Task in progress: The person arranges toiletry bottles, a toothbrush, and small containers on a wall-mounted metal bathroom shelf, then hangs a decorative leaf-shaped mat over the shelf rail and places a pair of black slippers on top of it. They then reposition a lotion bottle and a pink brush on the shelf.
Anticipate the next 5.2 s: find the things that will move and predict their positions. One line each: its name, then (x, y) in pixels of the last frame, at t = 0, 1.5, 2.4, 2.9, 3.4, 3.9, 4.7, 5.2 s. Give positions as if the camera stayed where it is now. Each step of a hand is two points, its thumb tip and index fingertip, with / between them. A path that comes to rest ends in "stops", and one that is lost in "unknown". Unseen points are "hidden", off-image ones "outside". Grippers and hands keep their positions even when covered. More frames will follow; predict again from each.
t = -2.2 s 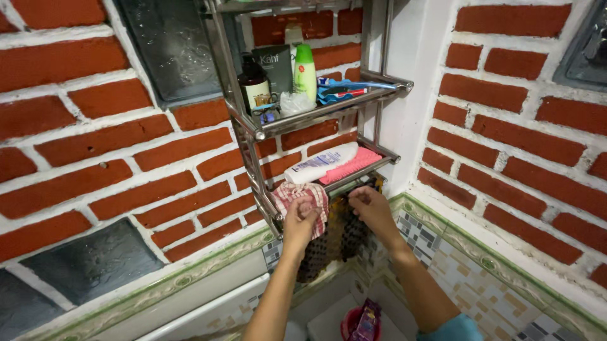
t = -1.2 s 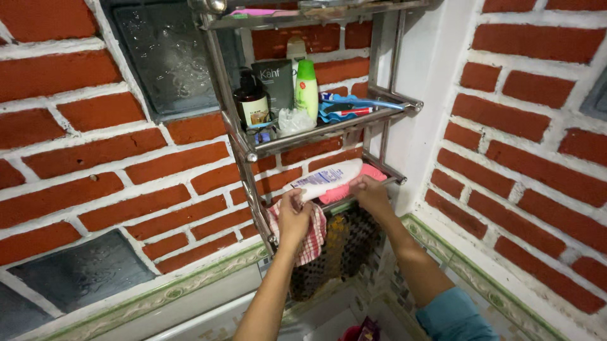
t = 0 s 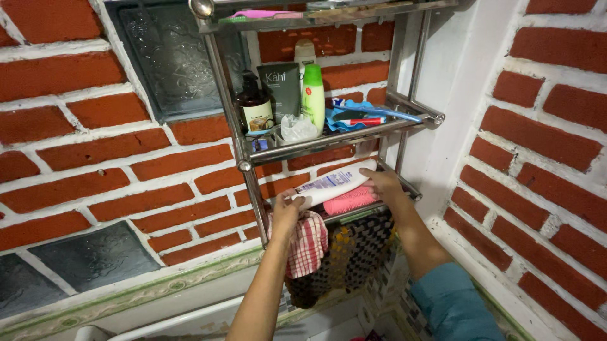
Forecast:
white Marina lotion bottle: (333, 183) (363, 177) (369, 178) (378, 159) (387, 81) outside outside outside
left hand: (302, 197)/(295, 190) (338, 220)/(334, 185) (355, 205)/(355, 201) (364, 198)/(354, 186) (371, 171)/(349, 136) (343, 73)/(298, 16) outside outside
right hand: (361, 171)/(366, 175) (387, 162)/(374, 175) (364, 218)/(367, 200) (373, 202)/(371, 187) (388, 141)/(386, 122) (360, 22)/(353, 7) outside outside

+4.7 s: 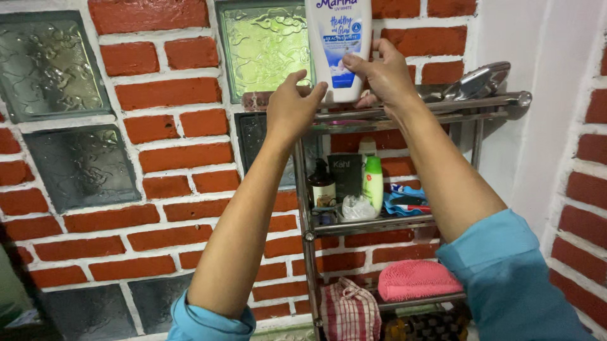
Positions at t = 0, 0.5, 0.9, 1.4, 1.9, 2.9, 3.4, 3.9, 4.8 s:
white Marina lotion bottle: (340, 19) (326, 46) (325, 58) (322, 65) (324, 70) (336, 121) stops
pink silicone scrub brush mat: (419, 280) (419, 280) (419, 280) (419, 280) (419, 280) (419, 280) (419, 280) (424, 276) (424, 267)
left hand: (324, 86)/(302, 73) (321, 97)/(307, 93) (315, 104)/(306, 99) (314, 108)/(305, 101) (317, 111)/(303, 101) (353, 235)/(353, 229) (404, 308)/(403, 295) (401, 295)/(396, 283) (413, 290)/(407, 284)
right hand: (348, 57)/(357, 49) (337, 81)/(348, 73) (334, 89)/(341, 89) (337, 94)/(338, 92) (352, 92)/(356, 79) (394, 220)/(392, 211) (423, 283)/(422, 277) (432, 297)/(429, 287) (428, 285)/(420, 284)

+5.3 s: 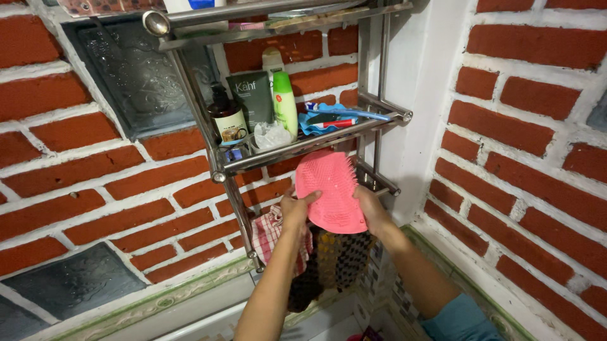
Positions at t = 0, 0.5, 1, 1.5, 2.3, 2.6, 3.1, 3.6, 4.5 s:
pink silicone scrub brush mat: (330, 191) (322, 200) (323, 201) (326, 199) (316, 206) (318, 203) (317, 208) stops
left hand: (318, 192)/(301, 186) (292, 187)/(310, 181) (301, 198)/(307, 192) (288, 200)/(292, 195) (285, 200)/(295, 192) (292, 198)/(295, 191) (297, 196)/(298, 190) (297, 199)/(296, 189) (320, 193)/(317, 187)
right hand: (353, 191)/(341, 187) (320, 215)/(332, 186) (346, 191)/(338, 196) (376, 178)/(372, 180) (340, 208)/(334, 191) (332, 206)/(353, 164) (325, 213)/(322, 177) (323, 206)/(321, 188) (326, 222)/(322, 189)

